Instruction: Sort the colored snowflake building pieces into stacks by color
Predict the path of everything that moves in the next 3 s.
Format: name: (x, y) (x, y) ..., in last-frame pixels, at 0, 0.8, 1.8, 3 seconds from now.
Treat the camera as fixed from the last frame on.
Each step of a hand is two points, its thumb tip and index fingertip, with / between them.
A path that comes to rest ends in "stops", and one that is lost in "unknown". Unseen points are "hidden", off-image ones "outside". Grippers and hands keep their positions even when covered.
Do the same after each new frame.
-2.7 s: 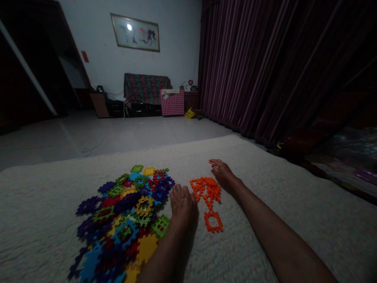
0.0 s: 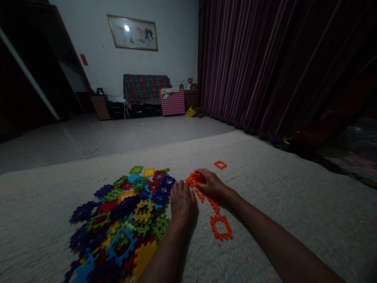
orange square piece: (199, 178) (205, 173) (213, 174) (217, 163)
right hand: (198, 184)/(193, 172) (205, 177)/(200, 168) (219, 181)/(209, 176) (215, 167)/(218, 161)

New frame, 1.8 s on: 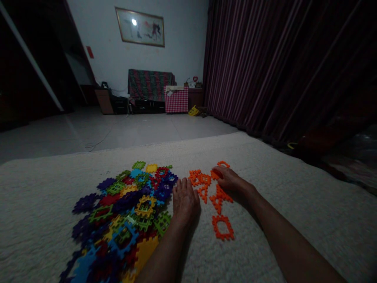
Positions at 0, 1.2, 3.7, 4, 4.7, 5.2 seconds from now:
orange square piece: (216, 174) (220, 164) hidden hidden hidden hidden
orange square frame piece: (203, 180) (203, 180) (207, 165) (207, 164) (208, 163) (213, 161)
right hand: (221, 181)/(212, 176) (218, 167)/(221, 161) (212, 170)/(206, 160) unknown

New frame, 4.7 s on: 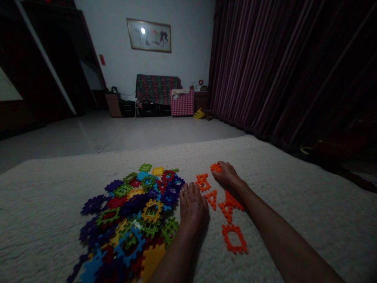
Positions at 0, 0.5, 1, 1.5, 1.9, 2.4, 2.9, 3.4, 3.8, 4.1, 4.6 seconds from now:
orange square frame piece: (234, 239) (234, 239) (234, 239) (234, 239) (234, 239) (231, 237) (233, 239) (235, 241) (219, 177) (221, 182) (220, 182)
right hand: (214, 171)/(218, 165) (219, 170)/(224, 162) (217, 167)/(221, 159) (213, 174)/(207, 168) (223, 196)/(216, 189) (237, 248)/(225, 230) unknown

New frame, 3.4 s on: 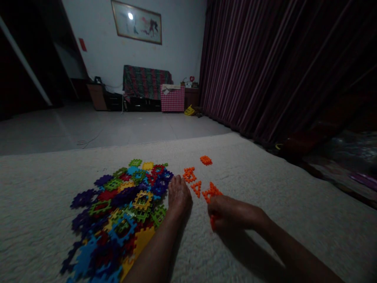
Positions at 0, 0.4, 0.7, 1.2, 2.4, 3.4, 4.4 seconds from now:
orange square frame piece: (213, 219) (204, 170) (206, 174) (205, 174) (206, 156) (205, 159) hidden
orange square frame piece: (189, 176) (189, 176) (189, 176) (189, 176) (189, 176) (189, 175) (207, 157)
right hand: (219, 221)/(215, 220) (207, 171)/(202, 168) (206, 181)/(203, 177) (207, 180)/(205, 175) (204, 158)/(207, 153) (192, 180)/(196, 177) (207, 157)/(210, 153)

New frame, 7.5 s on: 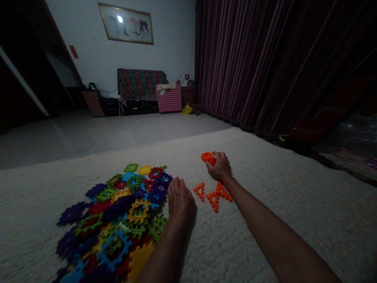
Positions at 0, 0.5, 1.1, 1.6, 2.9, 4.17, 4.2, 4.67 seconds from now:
orange triangle piece: (200, 191) (200, 191) (199, 191) (199, 184) (214, 162) stops
left hand: (184, 190)/(184, 181) (184, 190)/(186, 183) (184, 190)/(186, 185) (184, 190)/(186, 184) (185, 190)/(186, 185) (178, 192)/(176, 189) (178, 192)/(176, 189) (191, 201)/(196, 200)
right hand: (207, 162)/(211, 154) (207, 162)/(213, 152) (204, 201)/(196, 188) (203, 192)/(197, 181) (211, 164)/(215, 157) (225, 191)/(220, 183) (225, 191)/(220, 183) (222, 196)/(214, 184)

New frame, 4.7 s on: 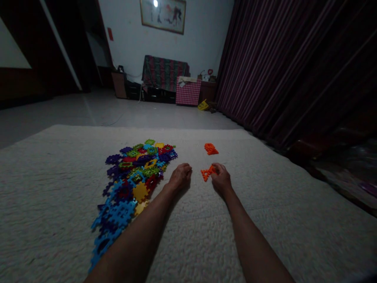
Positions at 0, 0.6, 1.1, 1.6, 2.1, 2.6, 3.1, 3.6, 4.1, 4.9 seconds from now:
orange triangle piece: (213, 170) (216, 173) (214, 174) (219, 160) (214, 151) (214, 151) (212, 152) (212, 152) (212, 152) hidden
orange triangle piece: (205, 175) (205, 175) (205, 175) (205, 175) (205, 175) (205, 175) (205, 175) (205, 173) (205, 174) (214, 152)
left hand: (190, 172)/(193, 173) (182, 167)/(186, 167) stops
right hand: (213, 175)/(210, 166) (217, 177)/(210, 166) (220, 181)/(211, 175) (216, 164)/(216, 159) (212, 152)/(217, 149) (212, 151)/(218, 150) (217, 152)/(222, 150) (204, 176)/(204, 166) (207, 180)/(204, 171) (210, 154)/(217, 150)

